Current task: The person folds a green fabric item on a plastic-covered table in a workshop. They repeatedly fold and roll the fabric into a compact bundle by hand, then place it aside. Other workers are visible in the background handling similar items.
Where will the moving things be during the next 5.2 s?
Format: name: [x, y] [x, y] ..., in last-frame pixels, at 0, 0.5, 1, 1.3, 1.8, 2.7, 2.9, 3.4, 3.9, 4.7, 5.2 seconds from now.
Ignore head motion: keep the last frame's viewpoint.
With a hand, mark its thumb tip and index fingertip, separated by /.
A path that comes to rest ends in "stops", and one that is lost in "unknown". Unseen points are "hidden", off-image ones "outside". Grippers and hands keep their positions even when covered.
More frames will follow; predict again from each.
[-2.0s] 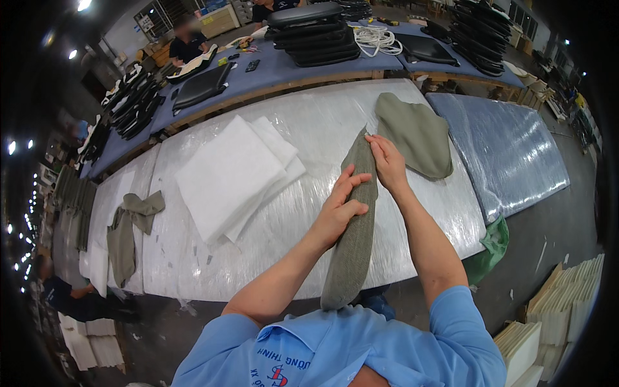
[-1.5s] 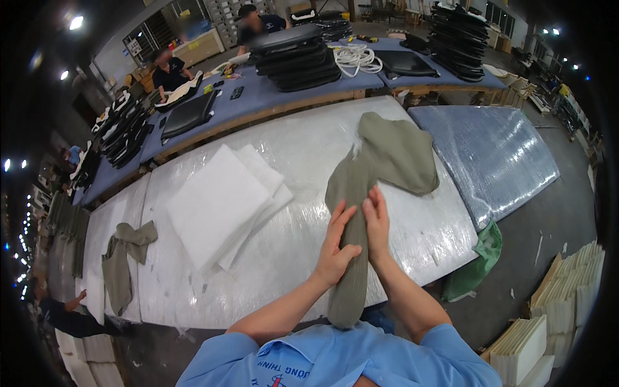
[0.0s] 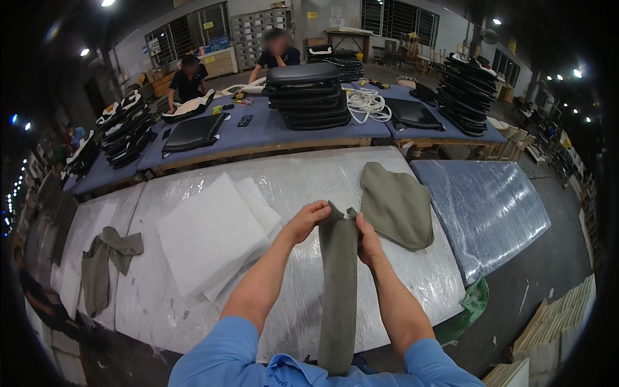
left hand: [331, 208]/[334, 212] [329, 203]/[332, 210] [337, 195]/[334, 207] [347, 194]/[341, 206] [337, 196]/[353, 212] [336, 214]/[348, 223] [334, 212]/[345, 221] [335, 210]/[346, 224] [338, 214]/[342, 217] [334, 239]/[334, 226] [339, 224]/[338, 215]
right hand: [362, 211]/[343, 220] [362, 208]/[341, 218] [364, 215]/[347, 224] [362, 220]/[352, 228] [366, 207]/[361, 216] [340, 202]/[341, 206] [337, 200]/[340, 205] [381, 242]/[373, 230] [384, 254]/[372, 232] [344, 248]/[355, 230] [361, 222]/[364, 210]

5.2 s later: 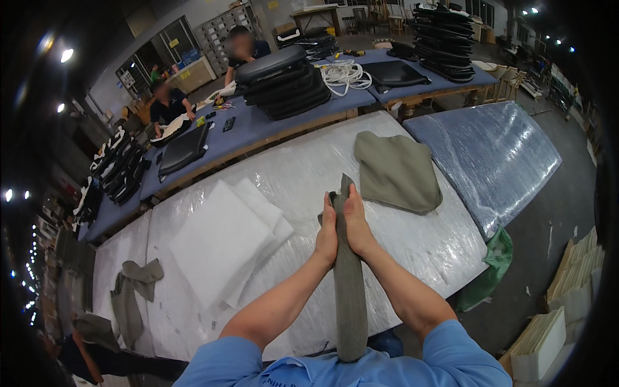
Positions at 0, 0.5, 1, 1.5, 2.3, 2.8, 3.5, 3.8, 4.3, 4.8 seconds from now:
green fabric-covered cushion: [349, 268] [346, 267] [346, 271] [343, 270] [340, 268] [340, 268] [339, 265] [346, 265] [340, 264] [335, 266]
left hand: [327, 206]/[328, 196] [323, 226]/[325, 211] [333, 244]/[329, 223] [333, 270]/[327, 246] [336, 302]/[333, 278] [333, 308]/[333, 279] [334, 312]/[345, 278] [342, 301]/[338, 278] [336, 291]/[332, 270] [326, 285]/[327, 265]
right hand: [348, 198]/[352, 185] [353, 219]/[350, 198] [337, 248]/[346, 214] [344, 273]/[351, 237] [343, 319]/[356, 273] [352, 327]/[362, 280] [338, 324]/[358, 278] [360, 303]/[372, 272] [357, 291]/[362, 260] [343, 288]/[349, 254]

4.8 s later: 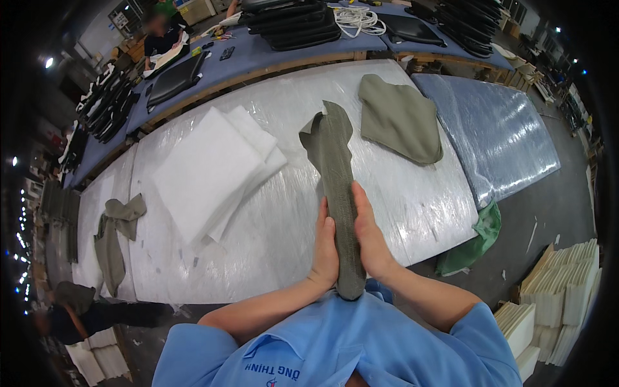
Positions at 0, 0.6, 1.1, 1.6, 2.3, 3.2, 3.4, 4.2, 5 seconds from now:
green fabric-covered cushion: [339, 198] [337, 193] [331, 194] [332, 198] [346, 196] [359, 198] [356, 198] [351, 186] [353, 187]
left hand: [328, 218]/[328, 199] [327, 219]/[328, 197] [315, 181]/[314, 167] [312, 146]/[315, 137] [321, 123]/[332, 123] [339, 120]/[353, 128] [339, 120]/[349, 122] [328, 116]/[342, 125] [349, 190]/[337, 168]
right hand: [349, 222]/[356, 188] [341, 234]/[354, 194] [328, 191]/[344, 167] [319, 150]/[330, 129] [335, 127]/[346, 113] [335, 107]/[346, 97] [332, 101]/[342, 92] [379, 151]/[362, 133] [375, 186]/[368, 163]

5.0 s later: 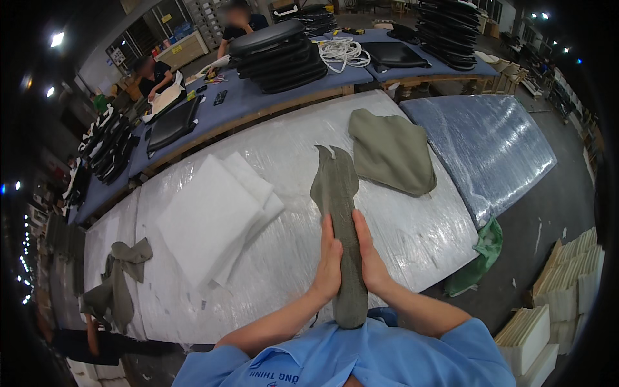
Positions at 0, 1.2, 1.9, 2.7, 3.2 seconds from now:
green fabric-covered cushion: [343, 235] [303, 236] [357, 231] [372, 269] [366, 314]
left hand: [339, 239]/[328, 216] [294, 269]/[266, 261] [373, 253]/[336, 227] [383, 314]/[359, 293] [367, 328]/[351, 298]
right hand: [364, 233]/[357, 208] [308, 171]/[311, 165] [357, 224]/[361, 185] [373, 273]/[380, 220] [389, 325]/[374, 291]

